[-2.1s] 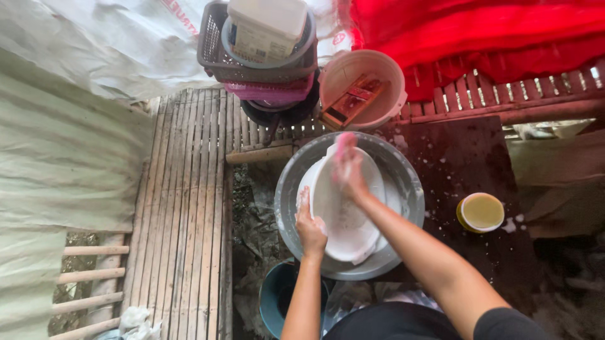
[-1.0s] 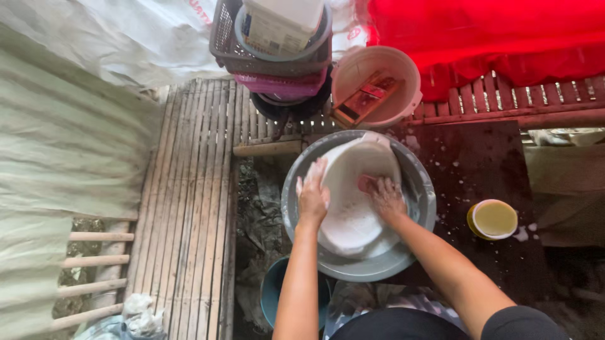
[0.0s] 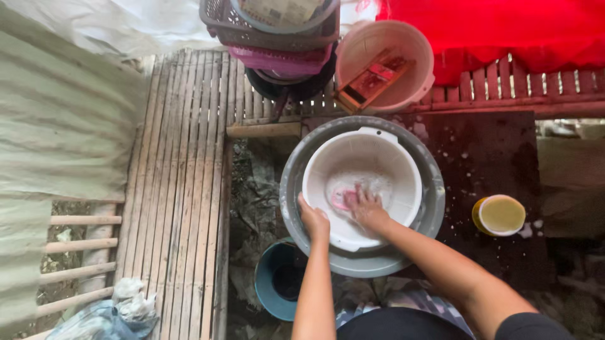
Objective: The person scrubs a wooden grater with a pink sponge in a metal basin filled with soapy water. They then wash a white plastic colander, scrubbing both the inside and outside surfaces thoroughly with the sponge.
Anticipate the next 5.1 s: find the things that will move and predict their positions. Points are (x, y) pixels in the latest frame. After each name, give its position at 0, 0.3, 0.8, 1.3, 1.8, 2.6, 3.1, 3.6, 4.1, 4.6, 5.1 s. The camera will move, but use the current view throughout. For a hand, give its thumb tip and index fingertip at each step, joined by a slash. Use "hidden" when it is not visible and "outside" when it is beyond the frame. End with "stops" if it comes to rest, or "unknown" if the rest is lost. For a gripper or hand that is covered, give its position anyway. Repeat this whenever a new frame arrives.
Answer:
pink scrub brush: (347, 199) (350, 172) (362, 174) (361, 170) (349, 192) (317, 188) (347, 140) (371, 179) (354, 179) (363, 176) (311, 177)
left hand: (315, 212)/(300, 194) (314, 210)/(299, 189) (314, 212)/(303, 191) (326, 223)/(311, 210) (317, 214)/(299, 190) (316, 198)/(310, 177) (316, 205)/(308, 180) (321, 202)/(310, 183) (318, 218)/(301, 204) (317, 217)/(304, 204) (304, 200)/(308, 195)
right hand: (351, 216)/(345, 193) (352, 184)/(353, 167) (367, 195)/(359, 171) (359, 185)/(363, 169) (340, 200)/(351, 175) (319, 192)/(317, 174) (334, 155)/(334, 142) (374, 193)/(372, 170) (359, 202)/(352, 180) (361, 191)/(359, 170) (311, 187)/(309, 167)

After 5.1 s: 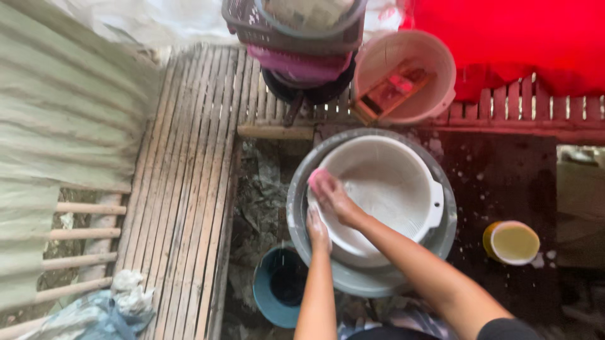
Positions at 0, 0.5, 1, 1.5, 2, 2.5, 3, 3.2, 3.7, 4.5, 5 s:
white plastic colander: (375, 196) (369, 203) (369, 199) (369, 202) (373, 202) (377, 205) (375, 204) (374, 200) (382, 213) (357, 204) (352, 207)
pink scrub brush: (322, 183) (358, 219) (358, 208) (366, 203) (370, 202) (379, 194) (364, 214) (371, 195) (416, 151) (356, 192) (361, 211)
left hand: (312, 206)/(316, 200) (316, 215)/(311, 196) (317, 214)/(306, 201) (318, 214)/(308, 203) (323, 212)/(312, 201) (325, 213)/(314, 204) (325, 215)/(307, 196) (381, 252)/(370, 225) (368, 223)/(369, 218) (309, 200)/(313, 207) (300, 209)/(304, 210)
right hand: (321, 194)/(321, 173) (366, 236)/(358, 218) (365, 223)/(360, 207) (373, 219)/(362, 203) (381, 220)/(366, 203) (380, 207)/(381, 186) (374, 230)/(367, 215) (372, 209)/(373, 190) (420, 165)/(430, 123) (357, 212)/(361, 191) (362, 230)/(369, 207)

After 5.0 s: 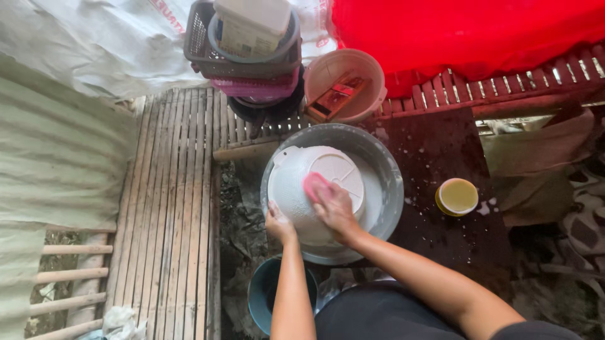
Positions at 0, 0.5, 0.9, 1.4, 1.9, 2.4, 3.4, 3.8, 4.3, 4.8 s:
white plastic colander: (316, 194) (299, 164) (311, 178) (305, 166) (305, 175) (305, 174) (309, 179) (307, 181) (310, 189) (309, 191)
pink scrub brush: (318, 188) (370, 184) (367, 198) (361, 194) (361, 164) (361, 149) (347, 150) (337, 150) (323, 167) (346, 157)
left hand: (271, 201)/(277, 204) (241, 192)/(255, 182) (256, 196)/(270, 191) (251, 184)/(259, 177) (255, 202)/(267, 195) (252, 198)/(265, 189) (273, 173)/(276, 183) (268, 178)/(273, 189) (268, 196)/(270, 198) (265, 196)/(272, 200)
right hand: (322, 205)/(323, 184) (373, 183)/(372, 177) (372, 192)/(365, 195) (351, 196)/(358, 179) (363, 181)/(369, 151) (360, 171)/(362, 157) (343, 163)/(351, 147) (331, 169)/(331, 154) (322, 181)/(322, 161) (336, 170)/(343, 157)

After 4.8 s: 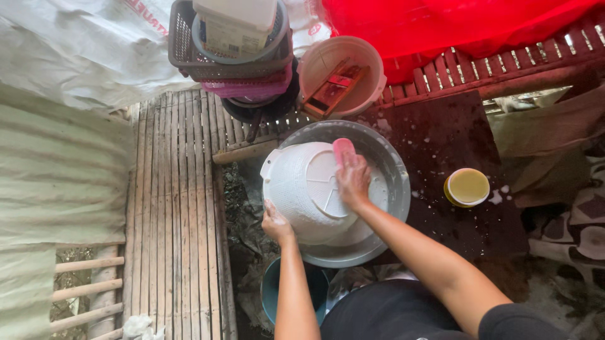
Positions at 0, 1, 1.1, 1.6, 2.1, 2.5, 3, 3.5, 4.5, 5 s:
pink scrub brush: (345, 155) (344, 161) (358, 156) (343, 162) (324, 169) (323, 158) (335, 145) (356, 165) (326, 161) (316, 176)
left hand: (265, 202)/(273, 204) (268, 207)/(274, 209) (270, 209)/(271, 207) (272, 177)/(266, 174) (267, 177)/(268, 183) (264, 188)/(269, 197) (263, 190)/(268, 197) (262, 190)/(261, 190) (271, 183)/(278, 193) (269, 185)/(277, 195)
right hand: (336, 170)/(342, 155) (343, 177)/(340, 168) (359, 167)/(360, 158) (362, 181)/(366, 166) (323, 185)/(321, 169) (321, 172)/(318, 158) (332, 155)/(337, 142) (351, 174)/(358, 157) (334, 184)/(326, 160) (319, 193)/(319, 179)

